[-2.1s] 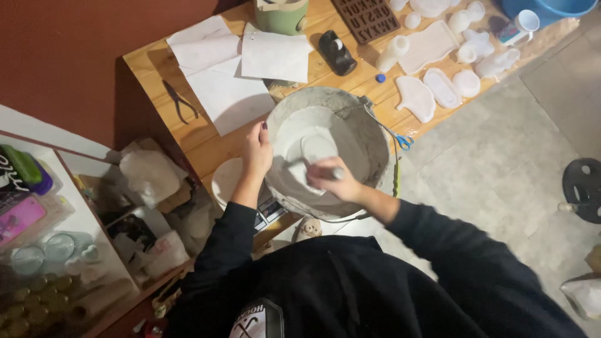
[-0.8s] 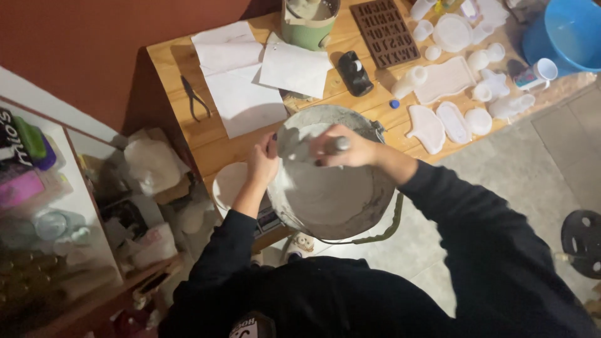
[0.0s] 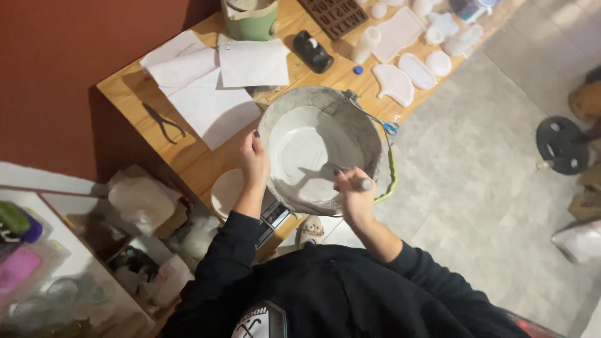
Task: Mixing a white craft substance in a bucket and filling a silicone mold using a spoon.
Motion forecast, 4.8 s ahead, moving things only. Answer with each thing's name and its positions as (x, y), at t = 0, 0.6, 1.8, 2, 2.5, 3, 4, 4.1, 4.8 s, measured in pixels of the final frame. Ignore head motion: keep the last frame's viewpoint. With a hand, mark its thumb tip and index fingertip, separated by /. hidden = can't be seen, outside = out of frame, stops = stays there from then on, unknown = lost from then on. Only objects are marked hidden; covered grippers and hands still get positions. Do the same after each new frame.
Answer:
metal mixing trowel: (333, 173) (327, 163) (304, 138) (324, 177) (307, 131) (327, 173) (307, 140) (320, 158) (299, 147)
right hand: (339, 177)/(342, 182) (337, 175)/(341, 176) (311, 151)/(317, 149) (339, 188)/(349, 188) (312, 147)/(318, 145) (351, 156)/(350, 162) (314, 155)/(319, 153) (330, 178)/(336, 177) (299, 156)/(307, 158)

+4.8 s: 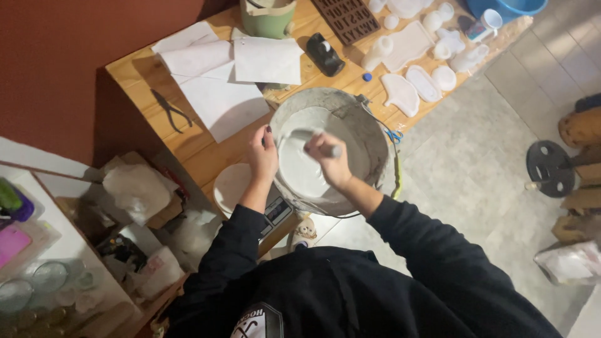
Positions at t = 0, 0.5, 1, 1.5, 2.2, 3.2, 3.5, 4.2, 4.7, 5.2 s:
metal mixing trowel: (309, 143) (332, 136) (353, 132) (352, 151) (290, 132) (304, 149) (348, 173) (334, 158) (352, 155) (323, 150)
right hand: (309, 152)/(316, 154) (344, 147)/(346, 145) (362, 145)/(360, 143) (368, 123)/(367, 132) (290, 134)/(298, 133) (307, 166)/(317, 164) (373, 199)/(371, 191) (357, 160)/(351, 155) (370, 183)/(366, 170) (325, 165)/(330, 168)

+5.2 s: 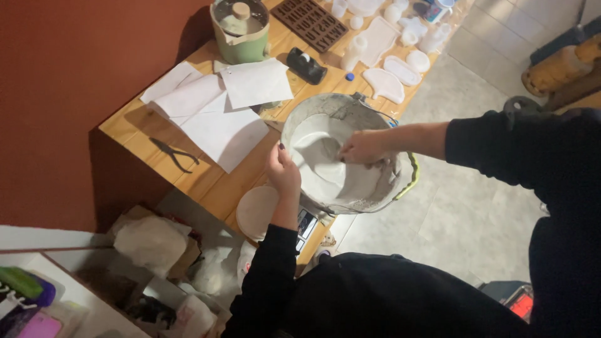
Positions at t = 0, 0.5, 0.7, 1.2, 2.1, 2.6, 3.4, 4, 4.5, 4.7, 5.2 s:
metal mixing trowel: (338, 154) (377, 161) (367, 180) (378, 160) (400, 159) (419, 166) (402, 153) (410, 164) (386, 180) (391, 178) (380, 148)
right hand: (344, 167)/(349, 169) (402, 179)/(398, 178) (385, 190)/(386, 195) (390, 175)/(384, 173) (426, 168)/(405, 163) (477, 169)/(445, 166) (435, 157)/(426, 159) (459, 177)/(437, 176) (423, 196)/(415, 197) (429, 202)/(422, 198) (394, 166)/(380, 163)

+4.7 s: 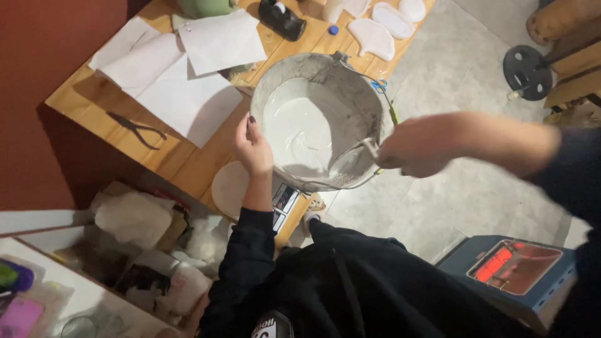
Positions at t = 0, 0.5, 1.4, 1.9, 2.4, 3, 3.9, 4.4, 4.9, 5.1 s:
grey bucket with green handle grip: (317, 121) (319, 119) (319, 122) (319, 124) (321, 121) (334, 116) (328, 113) stops
metal mixing trowel: (368, 148) (358, 113) (326, 108) (357, 124) (352, 138) (328, 114) (312, 108) (334, 132) (297, 122) (319, 143)
left hand: (251, 119)/(249, 112) (250, 119)/(247, 111) (250, 118)/(248, 112) (250, 119)/(248, 112) (251, 117)/(248, 112) (330, 134)/(315, 98) (323, 127)/(316, 132) (320, 147)/(313, 150) (303, 156)/(299, 151) (330, 148)/(314, 162)
right hand: (408, 174)/(401, 169) (373, 133)/(359, 129) (359, 125)/(335, 119) (390, 132)/(379, 132) (389, 155)/(377, 155) (340, 125)/(326, 114) (368, 74)/(368, 58) (369, 73)/(369, 57) stops

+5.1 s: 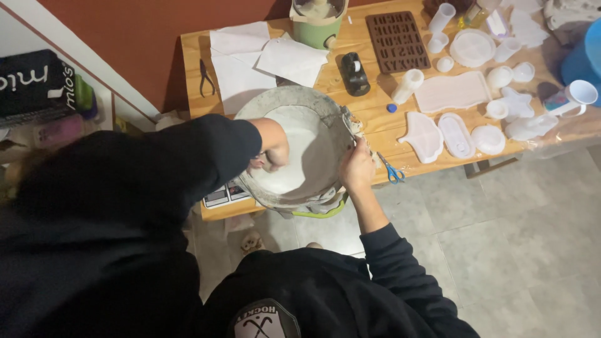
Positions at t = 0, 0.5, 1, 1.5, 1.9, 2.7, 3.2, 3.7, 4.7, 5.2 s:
metal mixing trowel: (266, 162) (289, 136) (287, 137) (290, 126) (277, 172) (268, 172) (282, 152) (303, 136) (277, 168) (269, 161)
left hand: (271, 173)/(251, 172) (274, 160)/(273, 159) (271, 157)/(272, 156) (270, 142)/(271, 139) (256, 186)/(256, 187) (272, 180)/(261, 181) (275, 175)/(276, 174) (286, 154)/(288, 150) (255, 180)/(248, 180) (264, 180)/(264, 180)

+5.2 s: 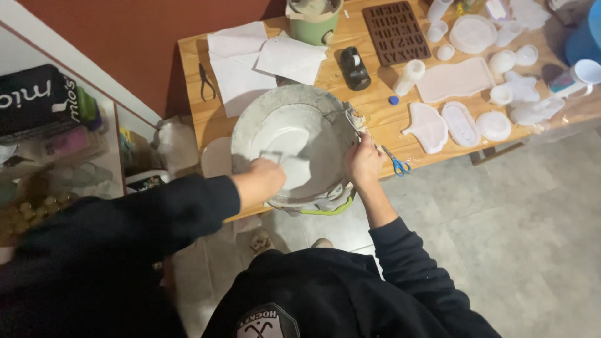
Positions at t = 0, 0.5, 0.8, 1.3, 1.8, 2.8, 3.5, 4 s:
metal mixing trowel: (278, 160) (297, 140) (283, 170) (275, 142) (286, 135) (301, 149) (283, 151) (284, 128)
left hand: (273, 179)/(274, 179) (292, 162)/(292, 160) (261, 176)/(263, 172) (259, 170)/(263, 166) (275, 152)/(269, 147) (298, 159)/(295, 139) (263, 172)/(252, 162) (264, 180)/(250, 169)
right hand: (358, 145)/(362, 134) (357, 146)/(361, 134) (357, 145)/(360, 135) (357, 145)/(361, 135) (355, 146)/(360, 134) (295, 158)/(291, 147) (294, 142)/(299, 144) (296, 124)/(292, 122)

